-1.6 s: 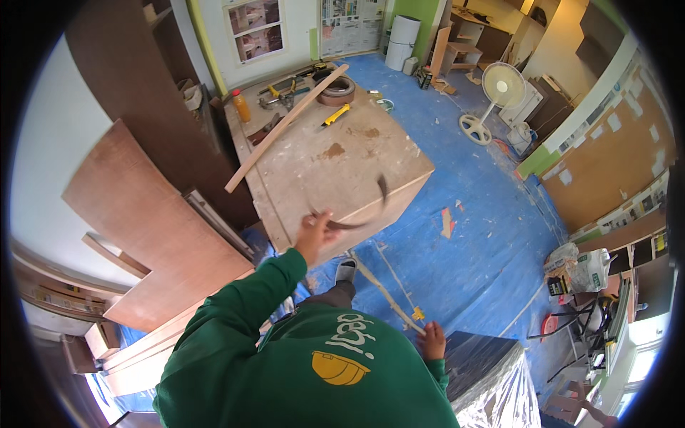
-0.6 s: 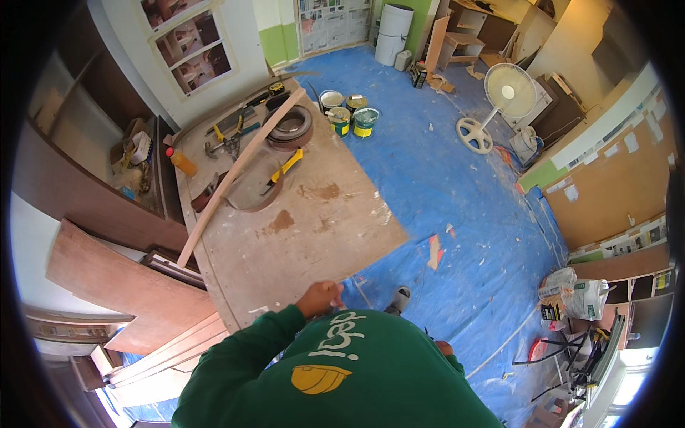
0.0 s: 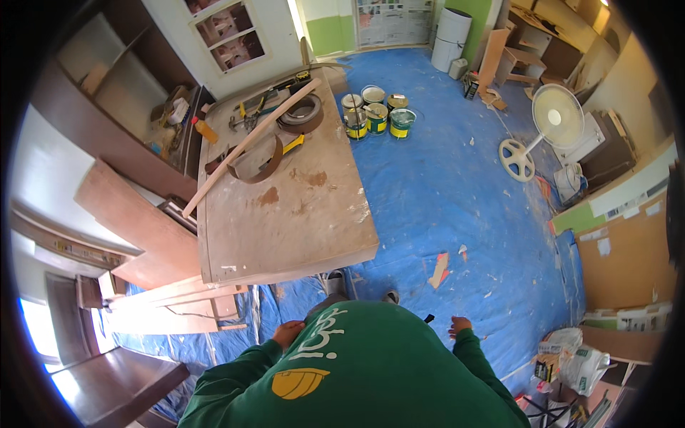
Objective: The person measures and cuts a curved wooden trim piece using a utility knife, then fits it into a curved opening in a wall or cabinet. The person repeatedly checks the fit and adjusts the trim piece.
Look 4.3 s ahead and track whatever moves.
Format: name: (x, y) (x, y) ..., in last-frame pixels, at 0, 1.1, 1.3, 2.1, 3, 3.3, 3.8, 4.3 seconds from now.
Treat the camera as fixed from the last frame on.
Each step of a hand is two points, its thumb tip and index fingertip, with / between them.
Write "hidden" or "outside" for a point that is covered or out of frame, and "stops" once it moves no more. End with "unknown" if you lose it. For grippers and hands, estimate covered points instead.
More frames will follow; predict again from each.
short dark trim piece: (430, 319) hidden hidden hidden hidden (438, 316) (424, 319) (447, 336)
left hand: (303, 323)/(305, 321) (308, 331)/(319, 339) (318, 331)/(321, 331) (351, 307)/(351, 304) (312, 327)/(315, 334) (304, 322)/(304, 328) (339, 285)/(334, 292) (406, 262)/(399, 262)
right hand: (450, 318)/(447, 323) (453, 322)/(455, 320) (457, 311)/(457, 314) (423, 305)/(419, 301) (431, 306)/(427, 305) (445, 311)/(445, 318) (438, 339)/(437, 351) (462, 317)/(456, 325)

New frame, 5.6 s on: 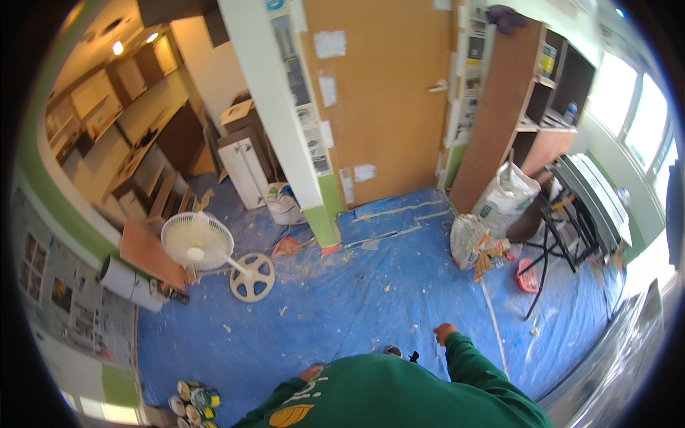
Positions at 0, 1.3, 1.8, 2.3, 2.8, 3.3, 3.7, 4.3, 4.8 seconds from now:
short dark trim piece: (414, 356) hidden hidden hidden hidden hidden outside outside hidden
left hand: (324, 365)/(323, 362) (343, 305)/(339, 313) (383, 338)/(397, 351) (409, 356)/(418, 361) (413, 406)/(421, 405) (470, 381)/(479, 371) (464, 418)/(472, 409) outside outside
right hand: (432, 333)/(436, 338) (426, 253)/(429, 254) (369, 237)/(372, 236) (367, 273)/(368, 271) (349, 286)/(350, 281) (297, 393)/(299, 389) outside outside unknown

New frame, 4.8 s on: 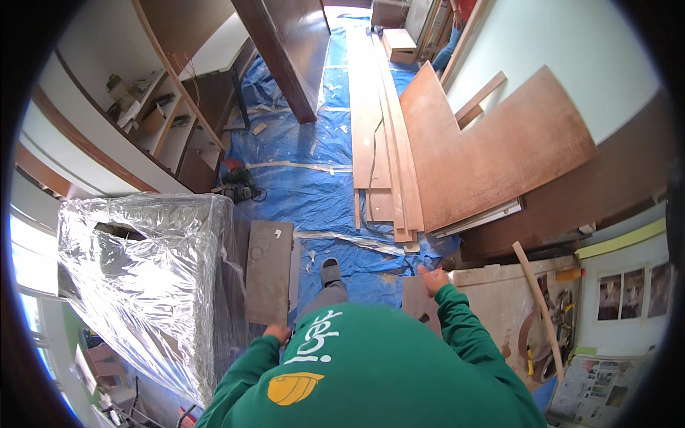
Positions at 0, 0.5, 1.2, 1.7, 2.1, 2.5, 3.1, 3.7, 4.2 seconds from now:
short dark trim piece: (424, 318) (398, 229) (386, 145) (379, 115) (394, 76) (386, 59) (375, 40) (374, 23) (374, 11)
left hand: (290, 331)/(284, 334) (281, 190)/(274, 201) (270, 152)/(263, 161) (318, 63)/(313, 68) (309, 67)/(306, 72) (310, 76)/(310, 80) (329, 14)/(327, 16) (326, 17)/(323, 20) (325, 5)/(326, 6)
right hand: (420, 268)/(423, 286) (406, 257)/(409, 258) (389, 142)/(392, 144) (393, 116)/(395, 119) (400, 64)/(400, 68) (390, 40)/(390, 43) (385, 42)/(387, 42) (383, 11)/(384, 12) (377, 10)/(378, 11)

